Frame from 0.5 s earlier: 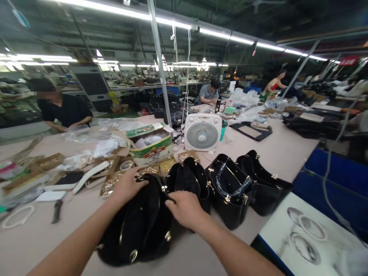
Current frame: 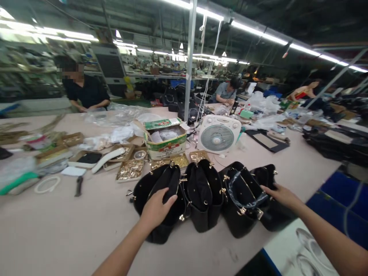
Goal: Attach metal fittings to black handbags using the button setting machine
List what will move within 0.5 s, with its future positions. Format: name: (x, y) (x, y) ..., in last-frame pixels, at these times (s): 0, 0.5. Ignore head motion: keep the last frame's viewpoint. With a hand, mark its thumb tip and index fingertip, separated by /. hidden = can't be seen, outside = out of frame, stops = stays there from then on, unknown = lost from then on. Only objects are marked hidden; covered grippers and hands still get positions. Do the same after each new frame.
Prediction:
left hand: (175, 195)/(170, 189) (183, 188)/(176, 189)

